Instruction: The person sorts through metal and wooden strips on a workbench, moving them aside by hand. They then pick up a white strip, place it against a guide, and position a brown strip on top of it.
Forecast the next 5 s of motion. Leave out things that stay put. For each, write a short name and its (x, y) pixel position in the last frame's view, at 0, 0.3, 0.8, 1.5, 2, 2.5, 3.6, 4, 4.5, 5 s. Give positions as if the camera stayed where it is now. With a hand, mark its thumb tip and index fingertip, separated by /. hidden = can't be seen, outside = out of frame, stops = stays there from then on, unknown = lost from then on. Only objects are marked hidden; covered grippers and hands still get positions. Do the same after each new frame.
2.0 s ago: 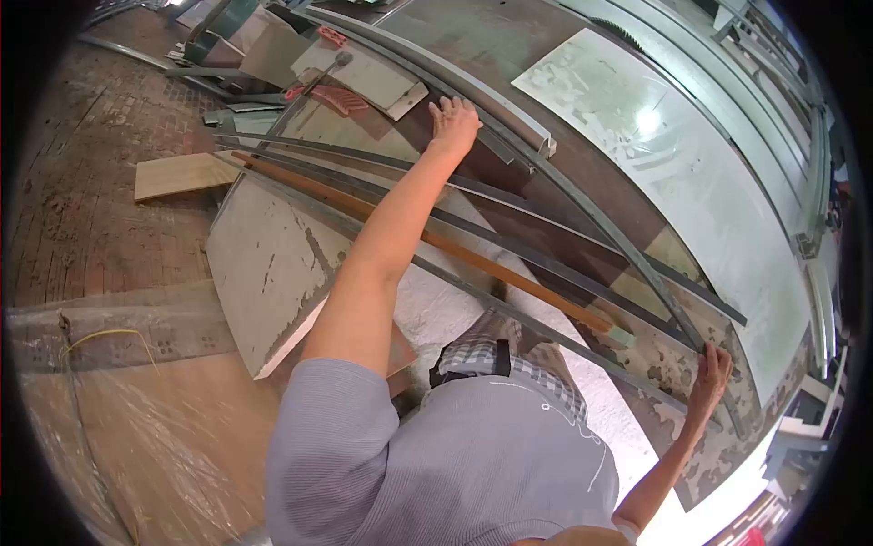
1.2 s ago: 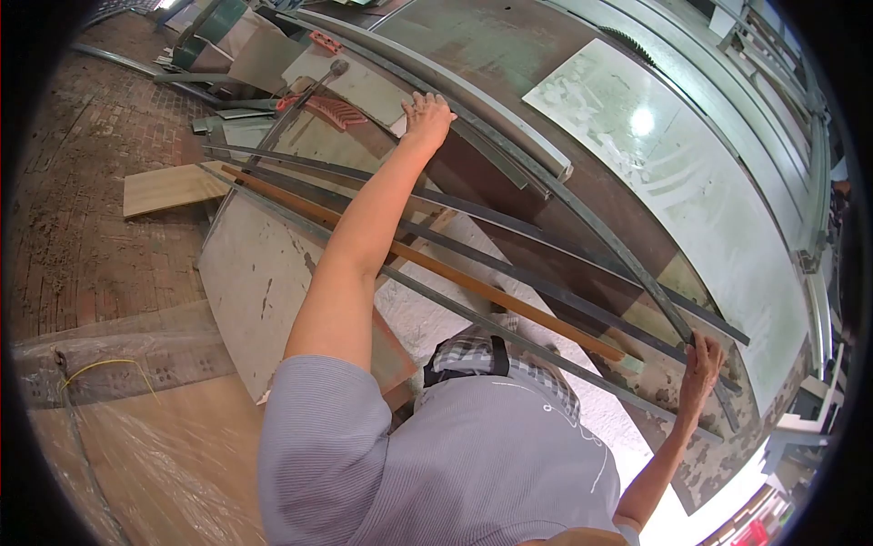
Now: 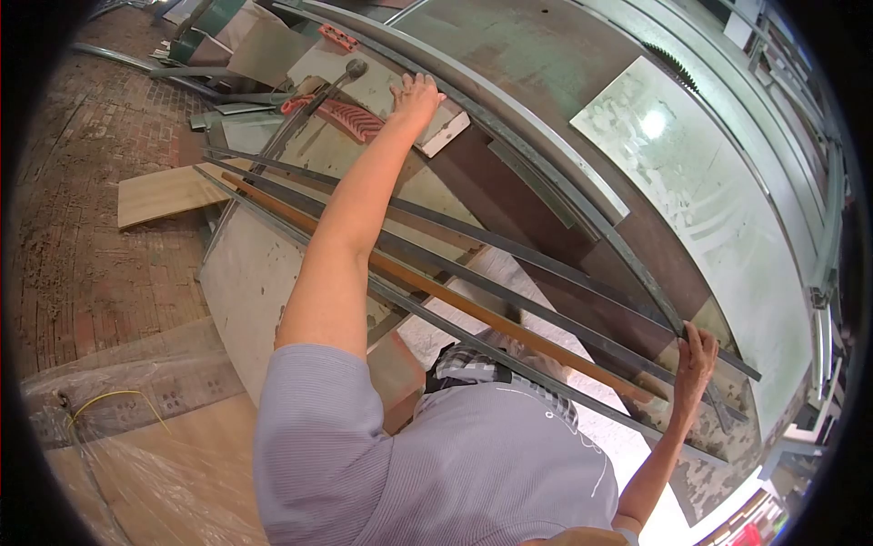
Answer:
long dark grey strip: (502, 132) (507, 134) (506, 137) (477, 114) (482, 121) (483, 122) (454, 95) (441, 86) (438, 89) (428, 87)
left hand: (442, 97)/(427, 79) (481, 132)/(480, 96) (479, 137)/(479, 108) (429, 106)/(429, 76) (469, 138)/(475, 106) (469, 140)/(473, 106) (416, 95)/(421, 70) unknown
right hand: (684, 343)/(691, 325) (679, 343)/(686, 324) (668, 328)/(676, 309) (624, 268)/(630, 247) (624, 268)/(630, 247) (659, 321)/(670, 300) (610, 244)/(613, 222) (601, 235)/(604, 212) (602, 255)/(610, 234) (577, 240)/(584, 216)

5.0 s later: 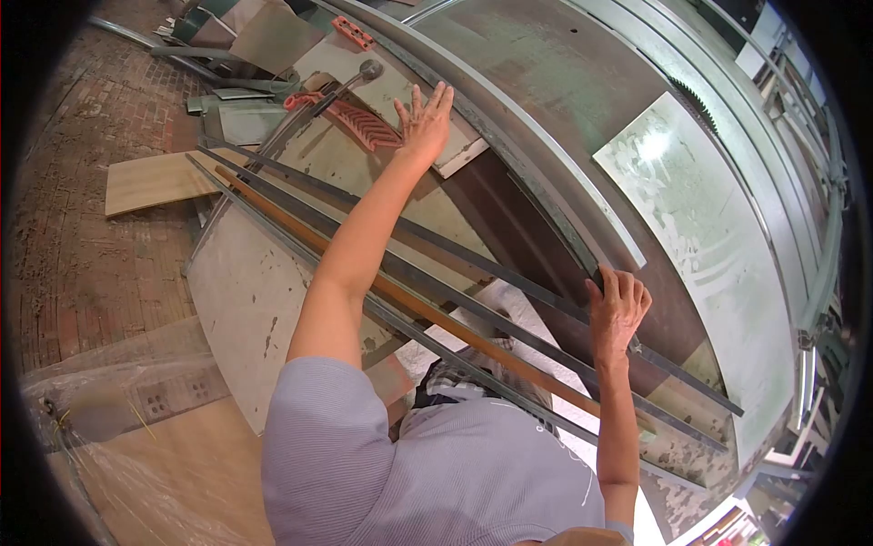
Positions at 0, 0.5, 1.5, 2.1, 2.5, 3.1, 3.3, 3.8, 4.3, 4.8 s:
long dark grey strip: (457, 106) (450, 98) (437, 88) (411, 68) (410, 52) (443, 89) (493, 130) (552, 285) (603, 386) (605, 354)
right hand: (593, 287)/(605, 266) (609, 308)/(621, 288) (567, 238)/(572, 214) (530, 191)/(536, 171) (535, 154)/(545, 144) (602, 315)/(614, 293) (628, 387)/(638, 367) (693, 487)/(701, 479) (716, 486)/(723, 480) (725, 469)/(732, 462)

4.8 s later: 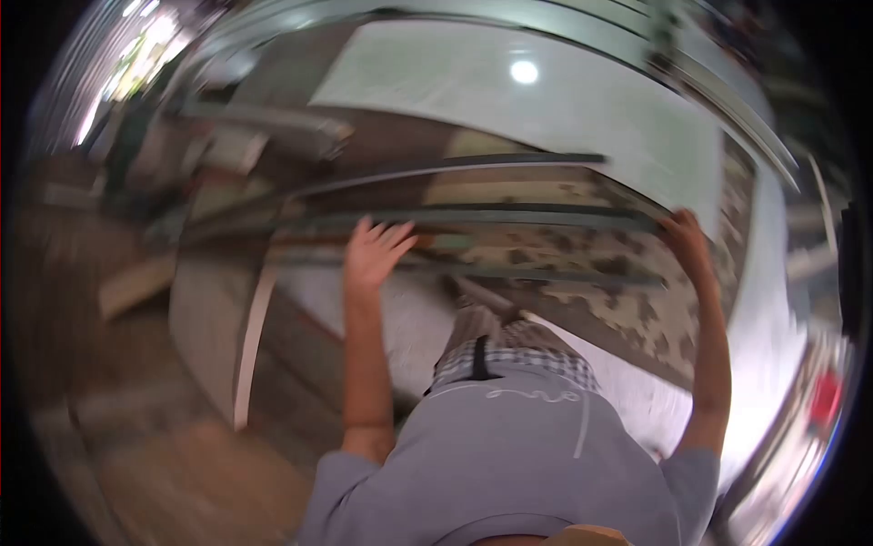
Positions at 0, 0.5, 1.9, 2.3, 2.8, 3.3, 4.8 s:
long dark grey strip: (416, 217) (425, 197) stops
long dark grey strip: (430, 266) (430, 266) (467, 298) (508, 252) (579, 274) (633, 298) (658, 311)
left hand: (362, 218)/(386, 222) (317, 280)/(336, 281) (558, 356)/(564, 342) (642, 356)/(632, 345) (668, 329)/(652, 328) (668, 307)/(646, 309) (666, 303)/(645, 306)
right hand: (664, 236)/(662, 221) (615, 286)/(602, 256) (735, 378)/(740, 364) (734, 419)/(737, 414) (748, 408)/(751, 397) (768, 404)/(768, 386) (786, 389)/(787, 371)

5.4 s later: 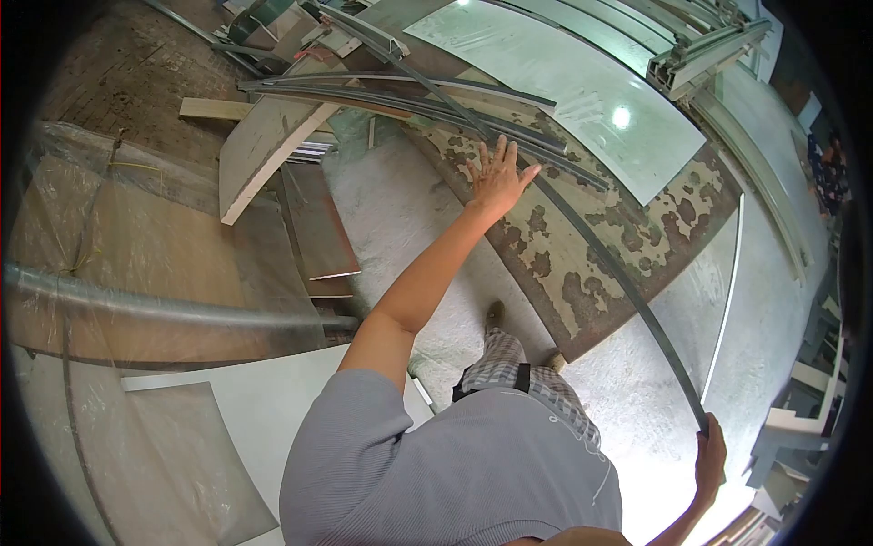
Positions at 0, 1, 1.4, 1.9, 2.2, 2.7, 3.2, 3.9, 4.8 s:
long dark grey strip: (525, 169) (534, 154) (522, 143) (495, 125) (500, 123) (460, 101) (453, 94) (439, 87) (444, 85)
right hand: (703, 438)/(711, 416) (723, 396)/(728, 374) (723, 371)/(725, 348) (705, 358)/(707, 337) (697, 350)/(702, 332) (671, 330)/(678, 312) (658, 309)/(662, 295) (630, 281)/(638, 267) (618, 225)/(621, 208)

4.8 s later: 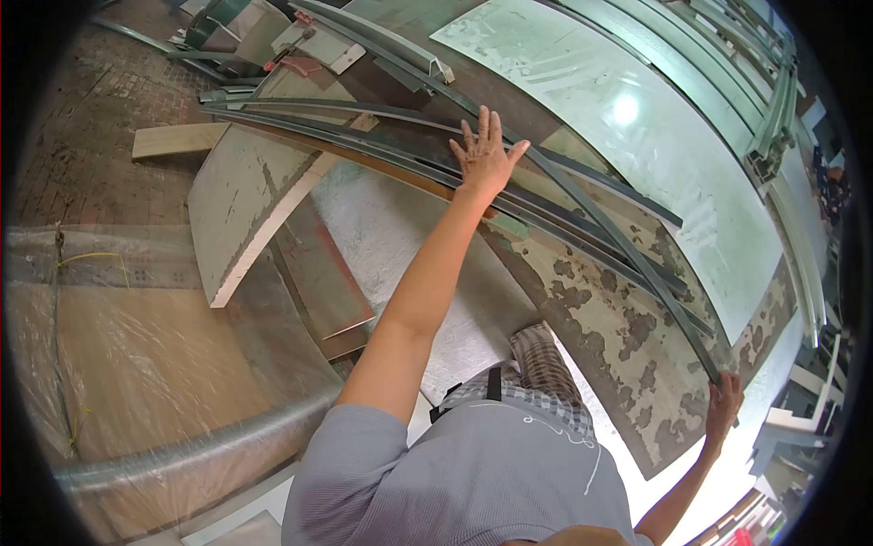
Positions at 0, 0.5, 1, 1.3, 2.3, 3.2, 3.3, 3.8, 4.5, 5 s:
long dark grey strip: (516, 142) (510, 136) (484, 113) (475, 119) (436, 90) (408, 66) (422, 77) (419, 72) (400, 60) (396, 60)
right hand: (716, 387)/(724, 374) (706, 373)/(714, 358) (700, 360)/(708, 342) (693, 341)/(700, 322) (656, 273)/(660, 251) (597, 203)/(598, 179) (593, 199)/(594, 175) (565, 187)/(571, 163) (496, 134)/(499, 115) (542, 184)/(550, 154)

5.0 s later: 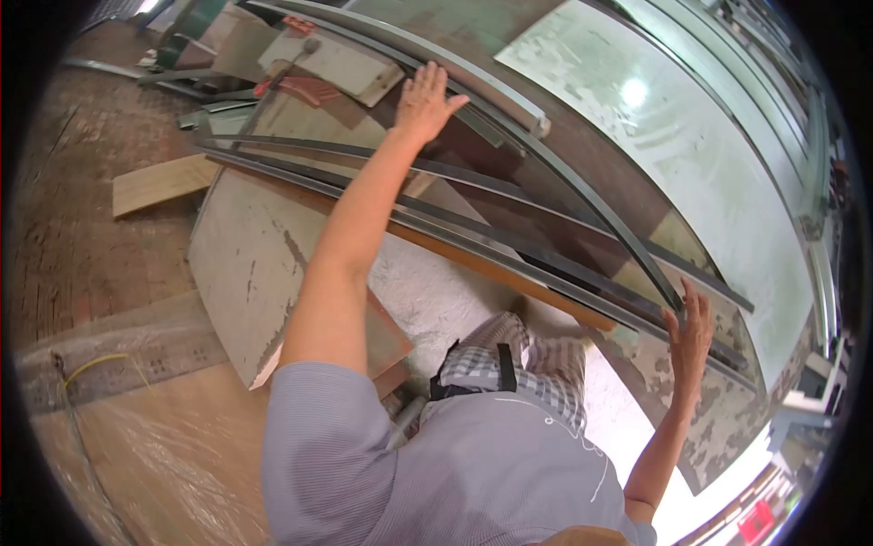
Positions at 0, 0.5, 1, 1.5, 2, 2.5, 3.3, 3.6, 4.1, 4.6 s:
long dark grey strip: (491, 113) (485, 107) (428, 72) (385, 51) (367, 43) (350, 33) (329, 30) (310, 45) (363, 132) (498, 269)
right hand: (672, 310)/(685, 281) (669, 299)/(673, 280) (624, 239)/(627, 221) (573, 188)/(575, 165) (535, 167)/(530, 139) (483, 112)/(478, 96) (395, 72)/(413, 68) (403, 103)/(417, 94) (591, 296)/(591, 273) (741, 417)/(745, 404)

